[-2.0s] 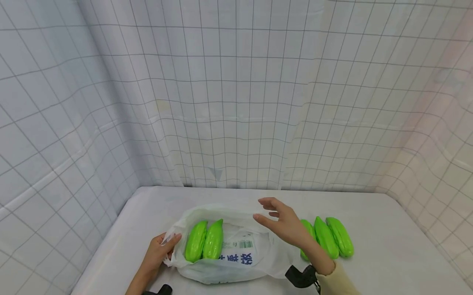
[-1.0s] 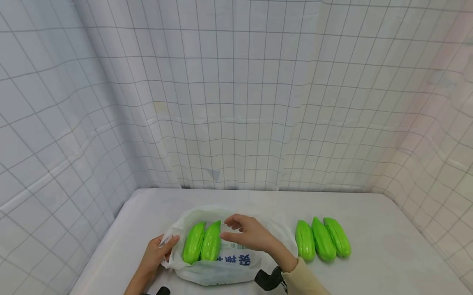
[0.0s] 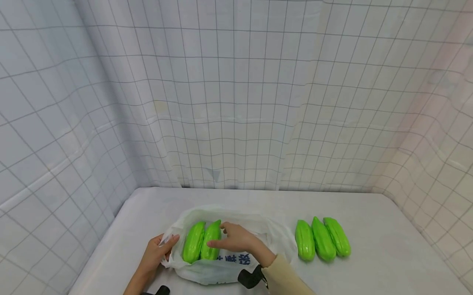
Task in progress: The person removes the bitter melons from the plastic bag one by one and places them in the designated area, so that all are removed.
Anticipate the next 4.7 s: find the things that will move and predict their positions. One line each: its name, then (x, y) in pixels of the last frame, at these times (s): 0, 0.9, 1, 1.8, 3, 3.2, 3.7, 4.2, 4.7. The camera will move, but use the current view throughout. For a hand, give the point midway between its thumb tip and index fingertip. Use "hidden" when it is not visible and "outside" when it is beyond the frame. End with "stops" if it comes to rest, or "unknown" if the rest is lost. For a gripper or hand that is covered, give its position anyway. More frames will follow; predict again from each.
green bitter melon: (211, 240) (211, 240) (211, 240) (211, 240) (215, 239) (216, 239) (218, 238) (220, 235) (225, 227)
right hand: (207, 236) (204, 234) (204, 233) (204, 234) (209, 232) (210, 231) (212, 228) (213, 225) (219, 217)

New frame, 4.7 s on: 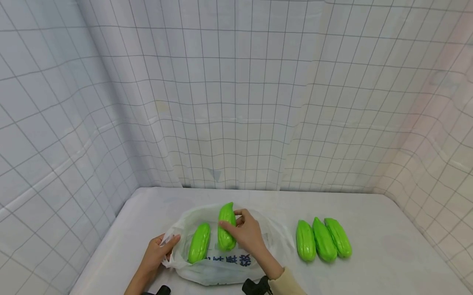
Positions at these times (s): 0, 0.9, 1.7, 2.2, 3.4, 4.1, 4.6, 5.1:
green bitter melon: (226, 227) (244, 216) (265, 207) (277, 205) (307, 205) (322, 208) (333, 212) (345, 216)
right hand: (219, 217) (236, 206) (258, 197) (270, 195) (301, 197) (316, 201) (328, 206) (339, 210)

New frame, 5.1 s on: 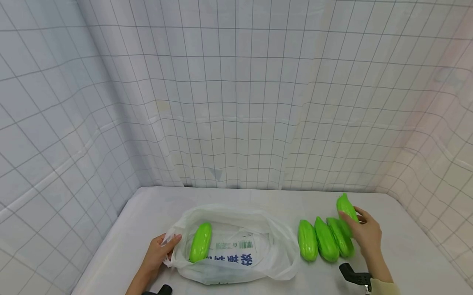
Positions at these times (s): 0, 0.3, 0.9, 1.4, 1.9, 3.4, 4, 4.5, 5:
green bitter melon: (347, 216) (353, 219) (355, 226) (355, 229) (355, 230) stops
right hand: (342, 209) (347, 213) (349, 219) (348, 221) (348, 223) (350, 221) (347, 209) (326, 204) (299, 208)

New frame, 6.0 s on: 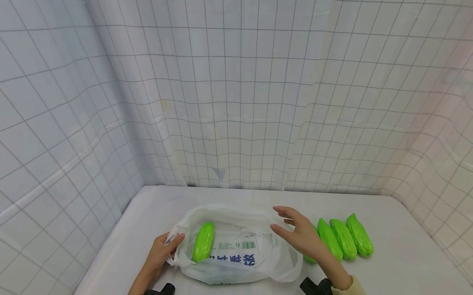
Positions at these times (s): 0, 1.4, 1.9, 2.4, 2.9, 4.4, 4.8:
right hand: (264, 217) (216, 225) (205, 230) (200, 233) stops

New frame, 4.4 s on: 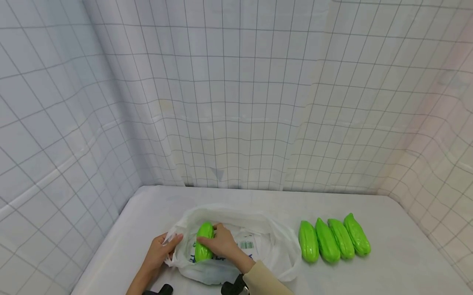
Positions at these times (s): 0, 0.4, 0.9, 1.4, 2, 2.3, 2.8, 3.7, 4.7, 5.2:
green bitter melon: (204, 243) (204, 242) (204, 241) (206, 238) (210, 234) (212, 231) (221, 227) (243, 216) (272, 208) (287, 206)
right hand: (198, 234) (197, 234) (199, 231) (201, 228) (204, 224) (208, 220) (216, 216) (238, 206) (267, 198) (282, 198)

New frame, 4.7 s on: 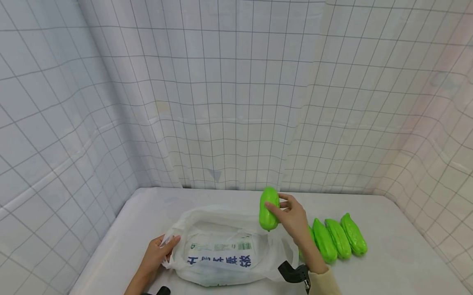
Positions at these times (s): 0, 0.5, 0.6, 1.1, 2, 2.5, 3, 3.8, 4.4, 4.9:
green bitter melon: (269, 208) (284, 207) (288, 207) (305, 208) (325, 211) (337, 213) (345, 214) (359, 218) (367, 221) (369, 225)
right hand: (264, 199) (279, 199) (283, 198) (301, 199) (321, 202) (331, 204) (337, 206) (354, 213) (364, 216) (366, 220)

